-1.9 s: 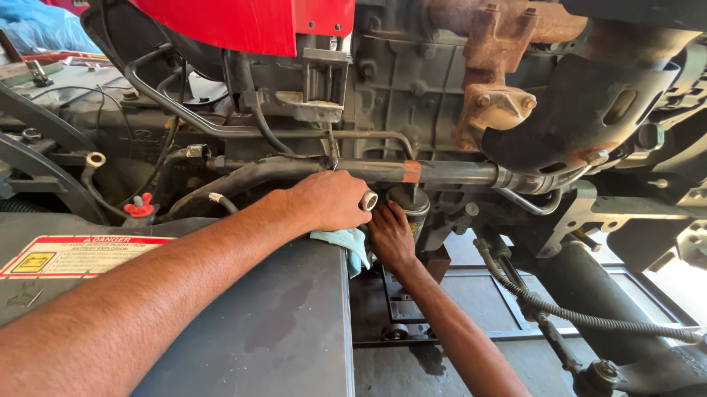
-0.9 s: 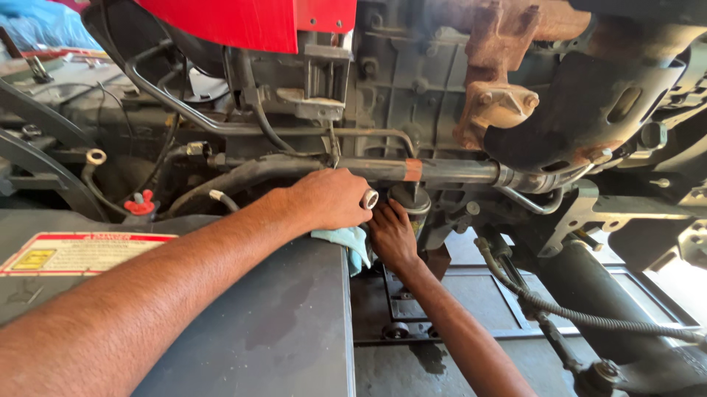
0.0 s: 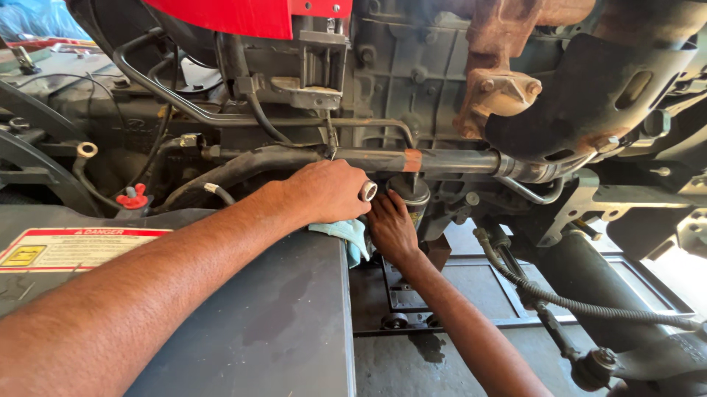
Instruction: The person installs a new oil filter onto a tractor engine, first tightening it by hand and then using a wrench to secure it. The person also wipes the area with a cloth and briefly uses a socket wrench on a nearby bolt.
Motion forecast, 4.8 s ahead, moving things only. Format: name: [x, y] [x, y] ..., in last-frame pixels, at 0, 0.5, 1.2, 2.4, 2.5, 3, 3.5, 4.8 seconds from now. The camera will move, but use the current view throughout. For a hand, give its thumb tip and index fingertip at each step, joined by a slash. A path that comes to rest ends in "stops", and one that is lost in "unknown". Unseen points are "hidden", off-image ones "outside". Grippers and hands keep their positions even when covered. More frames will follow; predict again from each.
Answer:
steel socket: [368, 191] [366, 191] [369, 195] [378, 202] [377, 203] [371, 204] stops
left hand: [361, 207]/[353, 201] [361, 207]/[353, 201] [362, 208]/[352, 203] [367, 215]/[361, 207] stops
right hand: [374, 221]/[367, 204] [375, 221]/[371, 207] [376, 222]/[372, 205] [377, 224]/[371, 212] [375, 224]/[370, 210] [374, 224]/[369, 206] [374, 225]/[368, 209] [381, 239]/[378, 234]

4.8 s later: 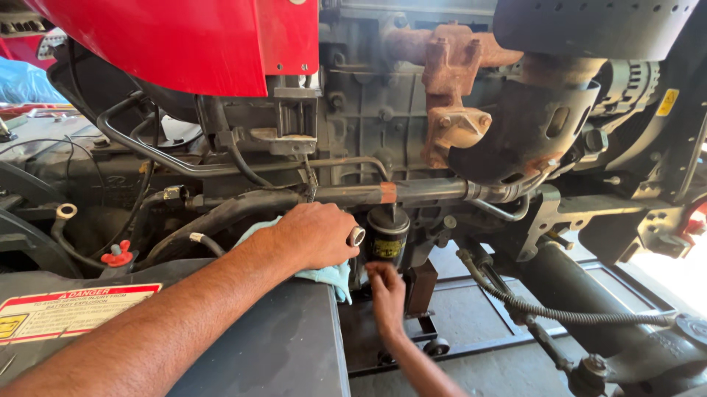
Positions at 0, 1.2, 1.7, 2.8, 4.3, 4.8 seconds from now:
right hand: [368, 267]/[364, 262] [356, 251]/[345, 245] stops

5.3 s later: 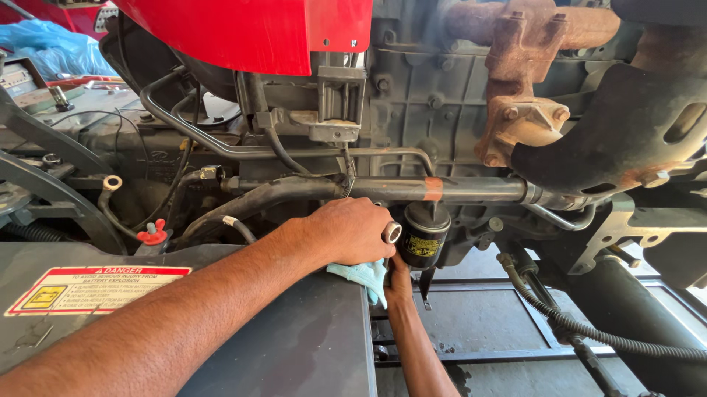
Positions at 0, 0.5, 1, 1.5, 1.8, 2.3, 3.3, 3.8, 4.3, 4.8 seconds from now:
small metal bolt: hidden hidden hidden [423, 280] [435, 276] [401, 266] hidden hidden hidden hidden
right hand: [391, 247]/[384, 240] [391, 249]/[388, 241] [395, 261]/[390, 260] [428, 286]/[424, 282] [438, 285]/[434, 270] [409, 276]/[403, 266] [399, 252]/[388, 250] [398, 250]/[383, 245] [390, 251]/[380, 244] [397, 257]/[387, 256]

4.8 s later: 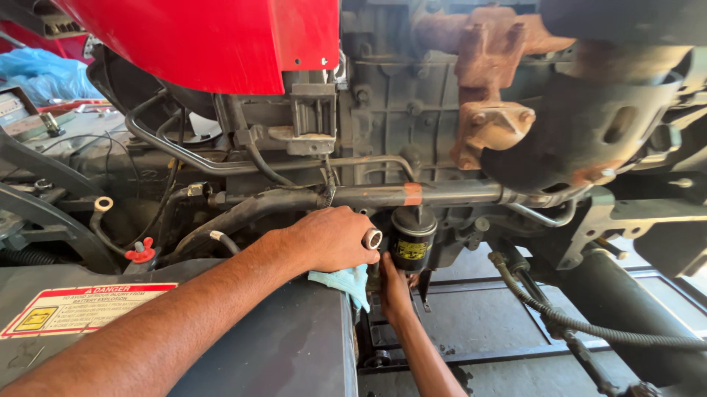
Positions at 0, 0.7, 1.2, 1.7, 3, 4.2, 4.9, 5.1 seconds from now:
light blue cloth: [346, 282] [346, 277] [329, 270] [321, 340] hidden [292, 322] [317, 308] [324, 308]
steel socket: [372, 239] [374, 233] [356, 230] [267, 203] hidden [242, 281] hidden hidden
left hand: [371, 259]/[362, 255] [386, 248]/[364, 247] [373, 233]/[366, 235] [283, 203]/[296, 202] [440, 229]/[387, 160] [257, 278]/[255, 270] [301, 279]/[297, 270] [305, 281]/[300, 271]
right hand: [387, 259]/[378, 258] [399, 163]/[415, 180] [390, 162]/[396, 173] [354, 366]/[331, 351] unknown

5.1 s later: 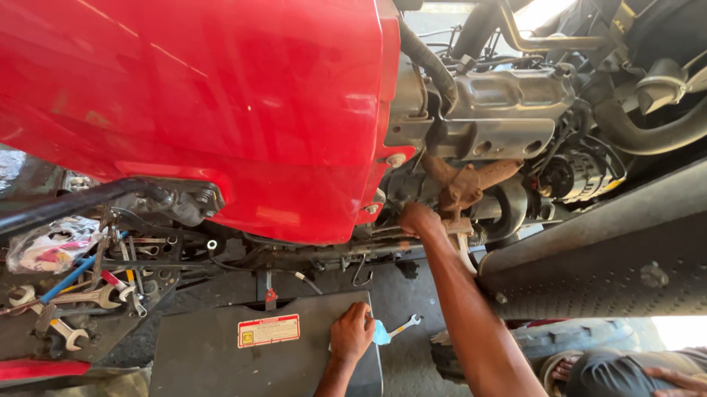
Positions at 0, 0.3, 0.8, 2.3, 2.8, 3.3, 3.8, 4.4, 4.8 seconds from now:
light blue cloth: [379, 333] [375, 330] [374, 327] outside outside outside outside outside outside
left hand: [367, 315]/[365, 313] [365, 313]/[362, 311] [364, 311]/[361, 310] outside outside outside outside outside outside
right hand: [407, 226]/[408, 229] [403, 210]/[404, 217] [398, 225]/[400, 228] outside outside outside outside outside outside

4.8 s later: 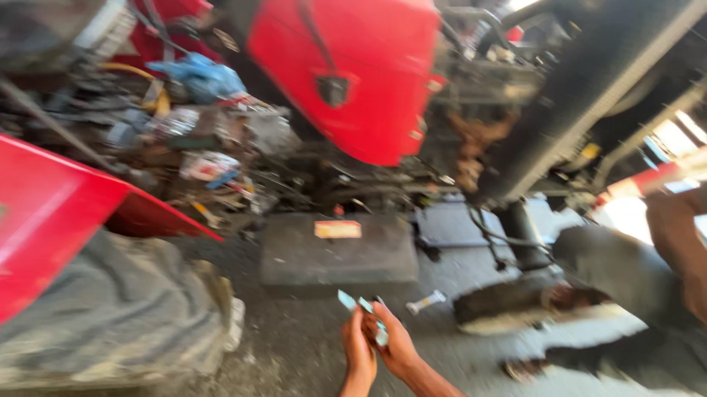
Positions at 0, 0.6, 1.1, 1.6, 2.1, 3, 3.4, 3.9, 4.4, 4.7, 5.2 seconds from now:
light blue cloth: [368, 316] [492, 340] [464, 316] [456, 305] [391, 237] [405, 231] stops
left hand: [355, 312]/[372, 319] [496, 336]/[493, 311] [456, 299]/[467, 303] [452, 296]/[448, 281] [389, 224]/[388, 221] [402, 214]/[402, 210] stops
right hand: [379, 307]/[368, 307] [501, 281]/[479, 272] [487, 325]/[470, 314] [604, 291]/[610, 264] [414, 202]/[416, 192] [411, 175]/[407, 178] [406, 169]/[401, 170] [397, 172]/[394, 170] [392, 175]/[388, 173] [392, 166]/[387, 166] [393, 172]/[388, 168]

